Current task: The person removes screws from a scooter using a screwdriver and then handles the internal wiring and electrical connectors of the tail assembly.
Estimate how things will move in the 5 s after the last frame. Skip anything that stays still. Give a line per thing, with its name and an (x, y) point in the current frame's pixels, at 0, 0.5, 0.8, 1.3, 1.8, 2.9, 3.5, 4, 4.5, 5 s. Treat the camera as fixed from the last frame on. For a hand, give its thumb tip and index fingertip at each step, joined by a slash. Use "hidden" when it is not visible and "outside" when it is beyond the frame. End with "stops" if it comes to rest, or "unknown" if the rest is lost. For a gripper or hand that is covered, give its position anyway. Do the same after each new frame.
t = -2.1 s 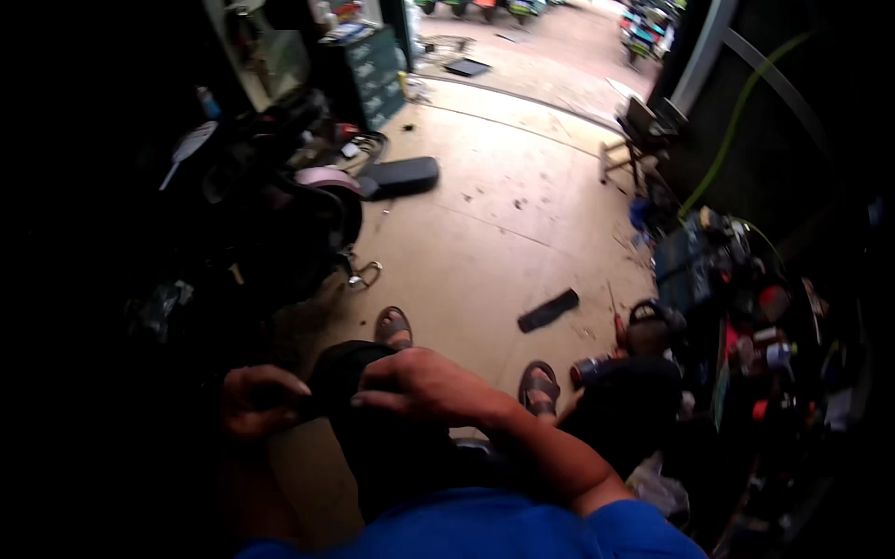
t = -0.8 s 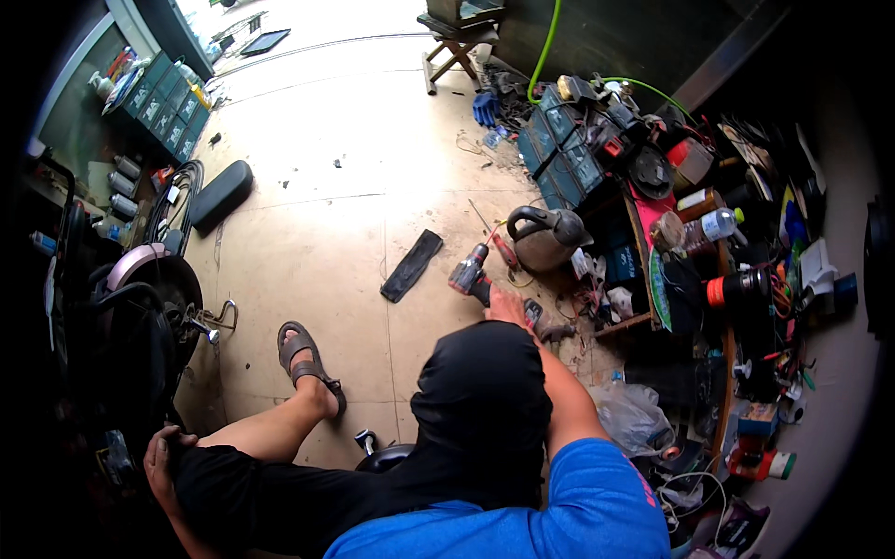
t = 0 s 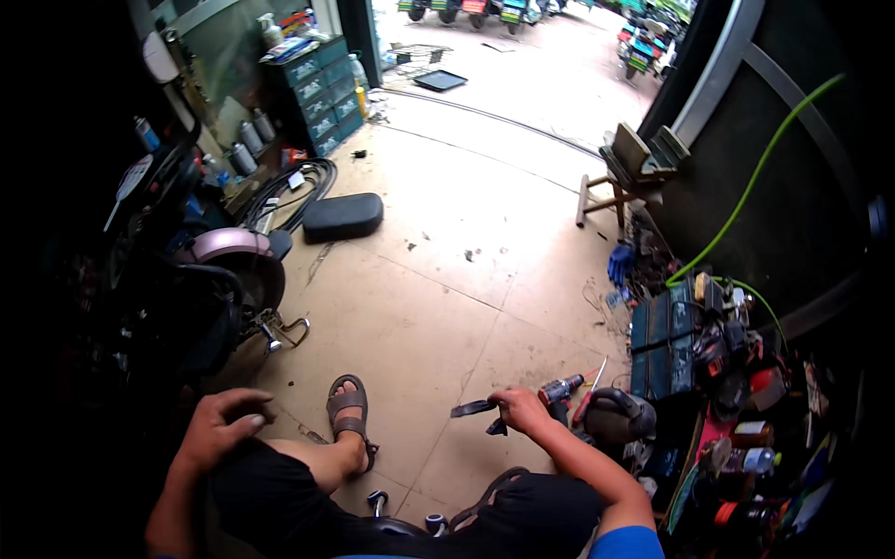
flat black strip: (482, 408) (484, 518) (484, 77) stops
stubby green-handled screwdriver: hidden hidden hidden hidden hidden hidden (724, 528) (247, 306) (233, 230) (239, 215)
left hand: (259, 420)/(268, 401) (389, 406)/(394, 380) (352, 403)/(359, 393) (335, 380)/(348, 382) (354, 517)/(377, 509) (325, 465)/(340, 444) (284, 373)/(305, 385) (177, 411)/(197, 413) (132, 381)/(139, 369) (201, 236)/(211, 226)
right hand: (503, 404)/(492, 400) (484, 497)/(483, 486) (515, 136)/(518, 113) (604, 501)/(605, 492) outside (757, 548)/(759, 546) (724, 533)/(726, 517) (222, 340)/(246, 292) (233, 250)/(233, 240) (234, 226)/(237, 220)

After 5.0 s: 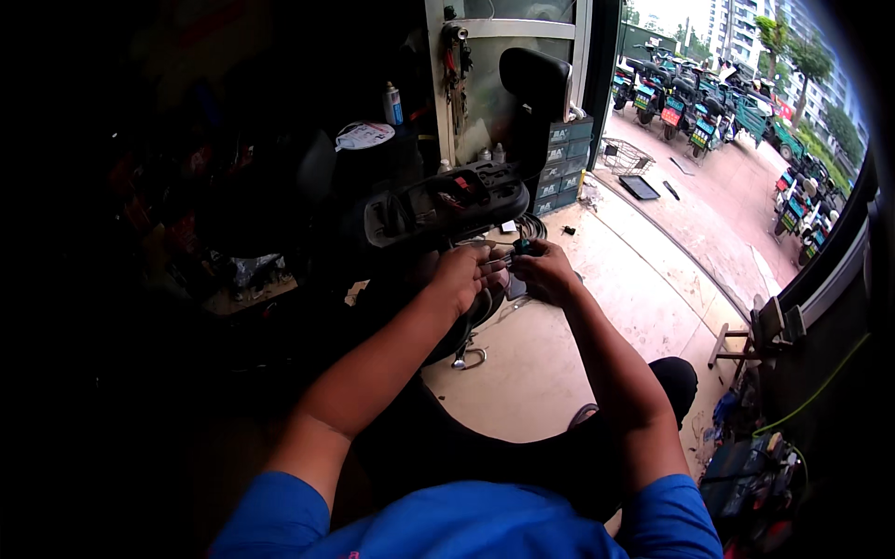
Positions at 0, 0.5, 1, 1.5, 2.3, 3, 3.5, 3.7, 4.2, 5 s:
stubby green-handled screwdriver: (522, 249) (499, 264) (489, 259) (482, 254) (473, 255) (473, 253) (471, 256) (475, 250) (478, 249) (466, 259)
left hand: (485, 249)/(494, 244) (472, 253)/(472, 245) (459, 245)/(462, 232) (449, 269)/(440, 254) (430, 195)/(404, 177) (425, 198)/(415, 181) (424, 198)/(409, 179) (424, 202)/(404, 184) (428, 202)/(412, 179) (479, 273)/(469, 260)
right hand: (514, 256)/(514, 251) (493, 275)/(494, 262) (487, 267)/(491, 253) (485, 265)/(486, 250) (479, 275)/(475, 258) (479, 272)/(473, 255) (478, 273)/(474, 259) (482, 265)/(480, 259) (486, 261)/(483, 254) (466, 268)/(471, 255)

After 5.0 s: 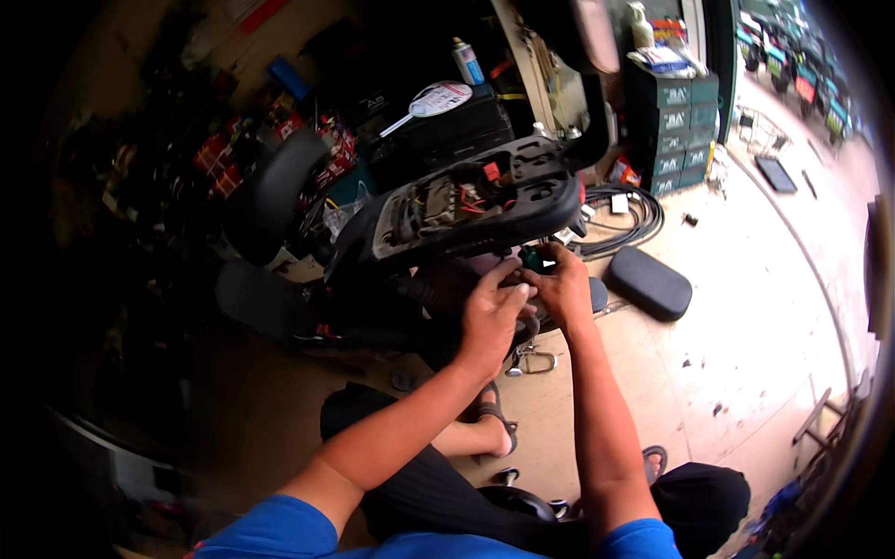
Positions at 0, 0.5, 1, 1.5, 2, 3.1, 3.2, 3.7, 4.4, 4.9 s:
stubby green-handled screwdriver: (530, 259) (562, 252) (547, 261) (538, 254) (531, 255) (526, 250) stops
left hand: (525, 289)/(521, 266) (545, 238)/(539, 229) (532, 242)/(529, 231) (516, 242)/(517, 229) (512, 238)/(514, 224) (503, 236)/(511, 226) (502, 235)/(510, 226) (498, 233)/(507, 223) stops
right hand: (526, 272)/(539, 253) (552, 255)/(559, 251) (534, 270)/(543, 255) (531, 262)/(541, 253) (529, 266)/(543, 254) (537, 263)/(546, 251) (534, 265)/(540, 253) (536, 267)/(541, 250) (538, 265)/(543, 255) (530, 266)/(537, 253)

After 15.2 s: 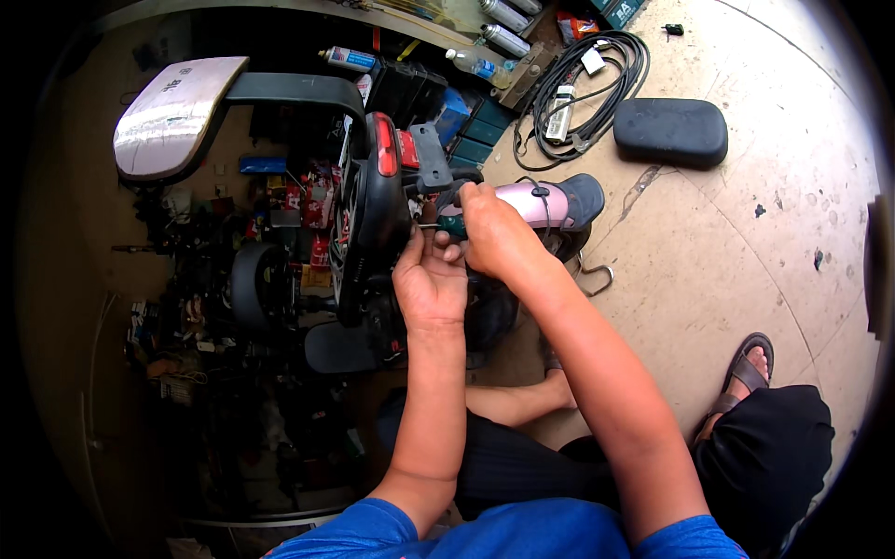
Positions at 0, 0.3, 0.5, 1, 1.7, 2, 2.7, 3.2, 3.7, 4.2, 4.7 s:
stubby green-handled screwdriver: (449, 225) (451, 223) (448, 225) (453, 223) (448, 225) (453, 223) (493, 192) (500, 188) (504, 189) stops
right hand: (473, 231)/(470, 205) (475, 225)/(473, 202) (473, 234)/(468, 215) (474, 234)/(475, 205) (473, 235)/(468, 213) (476, 229)/(476, 202) (501, 212)/(512, 186) (504, 209)/(521, 182) stops

